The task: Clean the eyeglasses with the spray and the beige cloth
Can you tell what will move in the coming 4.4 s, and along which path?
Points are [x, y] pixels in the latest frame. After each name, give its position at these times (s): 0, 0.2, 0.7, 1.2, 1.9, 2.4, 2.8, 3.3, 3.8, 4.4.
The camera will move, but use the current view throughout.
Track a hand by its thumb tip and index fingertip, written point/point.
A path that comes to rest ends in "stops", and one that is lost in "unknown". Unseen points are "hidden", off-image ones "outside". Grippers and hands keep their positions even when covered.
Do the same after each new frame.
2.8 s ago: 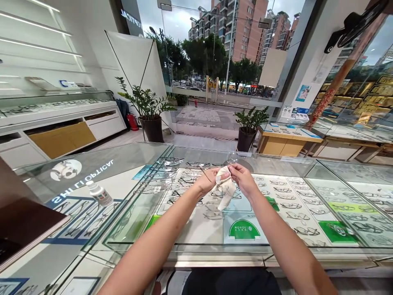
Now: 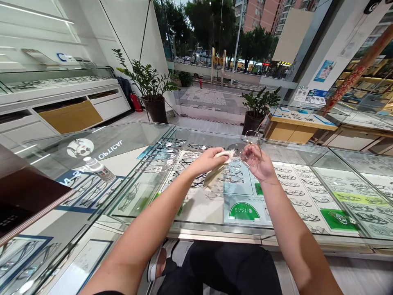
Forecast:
beige cleaning cloth: [219, 166] [219, 168] [219, 167] [218, 160] [226, 162] [222, 162] [223, 154] [220, 150] [214, 158] [222, 175]
left hand: [229, 159]/[226, 160] [230, 160]/[226, 163] [231, 160]/[222, 162] [223, 150]/[218, 155] [223, 144]/[220, 154] [221, 140]/[219, 145] [218, 145]/[219, 139] [217, 138]/[212, 136] [215, 137]/[216, 139] [229, 175]/[230, 167]
right hand: [251, 147]/[251, 149] [251, 150]/[251, 154] [243, 156]/[242, 158] [246, 152]/[246, 155] [246, 153]/[245, 155] [242, 157]/[242, 159] [243, 153]/[243, 156] [239, 158]/[241, 160] [241, 156]/[242, 158] [247, 152]/[248, 153]

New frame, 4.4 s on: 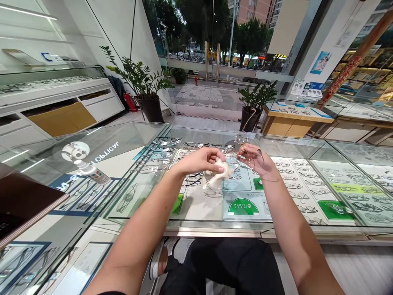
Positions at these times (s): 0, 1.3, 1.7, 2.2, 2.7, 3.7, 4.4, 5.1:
thin metal-rimmed eyeglasses: [236, 149] [234, 154] [233, 150] [228, 155] [227, 157] [226, 159] stops
beige cleaning cloth: [218, 172] [225, 162] [217, 151] [219, 155] [221, 155] stops
left hand: [224, 171]/[225, 163] [232, 160]/[231, 157] [222, 142]/[219, 146] [227, 151]/[215, 147] [226, 152]/[205, 153] [230, 156]/[227, 153] stops
right hand: [243, 147]/[243, 149] [241, 156]/[240, 157] [240, 150]/[242, 153] [233, 159]/[235, 161] [228, 161]/[230, 164] [226, 160]/[225, 159] [229, 156]/[232, 158] [228, 157]/[228, 159]

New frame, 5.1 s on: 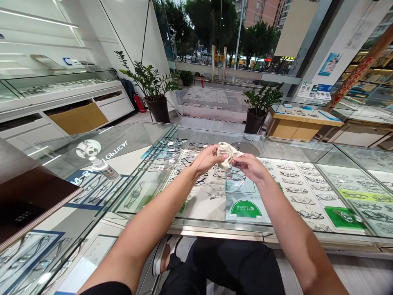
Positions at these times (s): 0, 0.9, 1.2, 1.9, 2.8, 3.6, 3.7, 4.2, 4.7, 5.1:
thin metal-rimmed eyeglasses: [230, 161] [228, 160] [229, 160] [243, 149] [235, 139] [238, 149] [238, 148] [238, 148] [240, 148] [238, 150]
beige cleaning cloth: [227, 153] [225, 151] [222, 150] [221, 159] [225, 168] [234, 166] [234, 166] [238, 167] stops
left hand: [232, 157]/[230, 155] [231, 151]/[227, 151] [227, 144]/[224, 151] [223, 151]/[222, 158] [229, 159]/[232, 164] [238, 159]/[238, 161] [239, 158]/[239, 160] [242, 162]/[237, 163] [244, 164]/[243, 160] [244, 165]/[242, 161]
right hand: [232, 158]/[232, 161] [228, 158]/[226, 158] [230, 157]/[229, 157] [255, 159]/[256, 163] [240, 148]/[241, 151] stops

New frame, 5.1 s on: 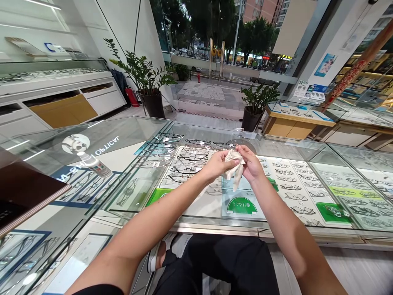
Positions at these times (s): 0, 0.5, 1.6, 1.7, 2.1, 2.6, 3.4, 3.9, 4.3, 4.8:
thin metal-rimmed eyeglasses: [236, 147] [234, 147] [238, 147] [238, 147] [236, 148] [235, 147] [237, 146] [238, 144] [268, 134] [268, 135]
beige cleaning cloth: [235, 166] [231, 163] [231, 159] [231, 160] [229, 160] [229, 162] [231, 164] [231, 163] [230, 161] [238, 172]
left hand: [242, 163]/[240, 158] [241, 157]/[237, 158] [239, 152]/[237, 158] [238, 151]/[237, 158] [237, 151]/[236, 155] [239, 154]/[236, 157] [237, 153]/[235, 160] [237, 150]/[235, 158] [238, 152]/[234, 161] [243, 160]/[240, 164]
right hand: [238, 148]/[239, 149] [235, 149]/[235, 151] [241, 147]/[241, 149] [242, 146]/[242, 149] [237, 149]/[237, 151] [237, 149]/[236, 150] [239, 148]/[239, 151] [242, 147]/[242, 149] [271, 136]/[269, 138] [272, 135]/[268, 137]

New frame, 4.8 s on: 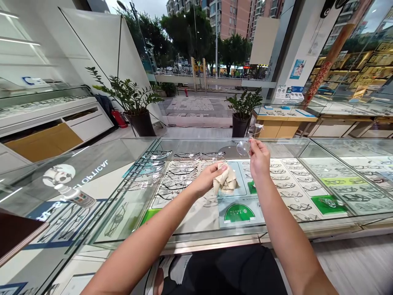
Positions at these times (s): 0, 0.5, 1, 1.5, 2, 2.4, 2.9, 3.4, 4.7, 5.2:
thin metal-rimmed eyeglasses: [249, 139] [248, 137] [234, 145] [220, 150] [219, 135] [212, 94] [211, 91] [213, 92] [215, 94] [215, 96]
beige cleaning cloth: [225, 179] [238, 189] [238, 202] stops
left hand: [228, 167]/[228, 171] [237, 187]/[242, 184] [213, 158]/[207, 141] [217, 162]/[211, 144] [218, 146]/[210, 128] [204, 102]/[188, 80] [203, 104]/[182, 77] [205, 104]/[179, 80] [209, 103]/[185, 84] [209, 104]/[184, 84]
right hand: [252, 139]/[250, 141] [249, 140]/[246, 143] [242, 145]/[240, 147] [225, 148]/[226, 155] [224, 130]/[226, 137] [226, 106]/[242, 80] [226, 106]/[239, 88] [228, 106]/[244, 87] [231, 107]/[247, 88] [231, 107]/[247, 89]

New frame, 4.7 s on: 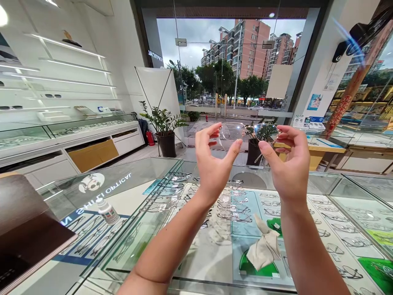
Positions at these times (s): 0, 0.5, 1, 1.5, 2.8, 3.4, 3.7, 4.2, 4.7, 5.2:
thin metal-rimmed eyeglasses: [248, 134] [248, 135] [246, 136] [247, 135] [244, 136] [248, 142] [247, 146] [243, 143] [213, 166] [188, 208]
left hand: [243, 142]/[224, 125] [244, 142]/[223, 126] [246, 145]/[223, 126] [245, 143]/[222, 127] [240, 141]/[222, 126] [246, 150]/[237, 128] [248, 156]/[244, 133] [244, 153]/[235, 129] [224, 174]/[223, 176] [169, 210]/[169, 213]
right hand: [261, 144]/[276, 128] [261, 145]/[276, 129] [263, 145]/[273, 129] [262, 145]/[277, 128] [256, 144]/[269, 127] [261, 145]/[259, 138] [255, 153]/[255, 154] [253, 154]/[253, 153] [222, 176]/[217, 177] [209, 212]/[210, 210]

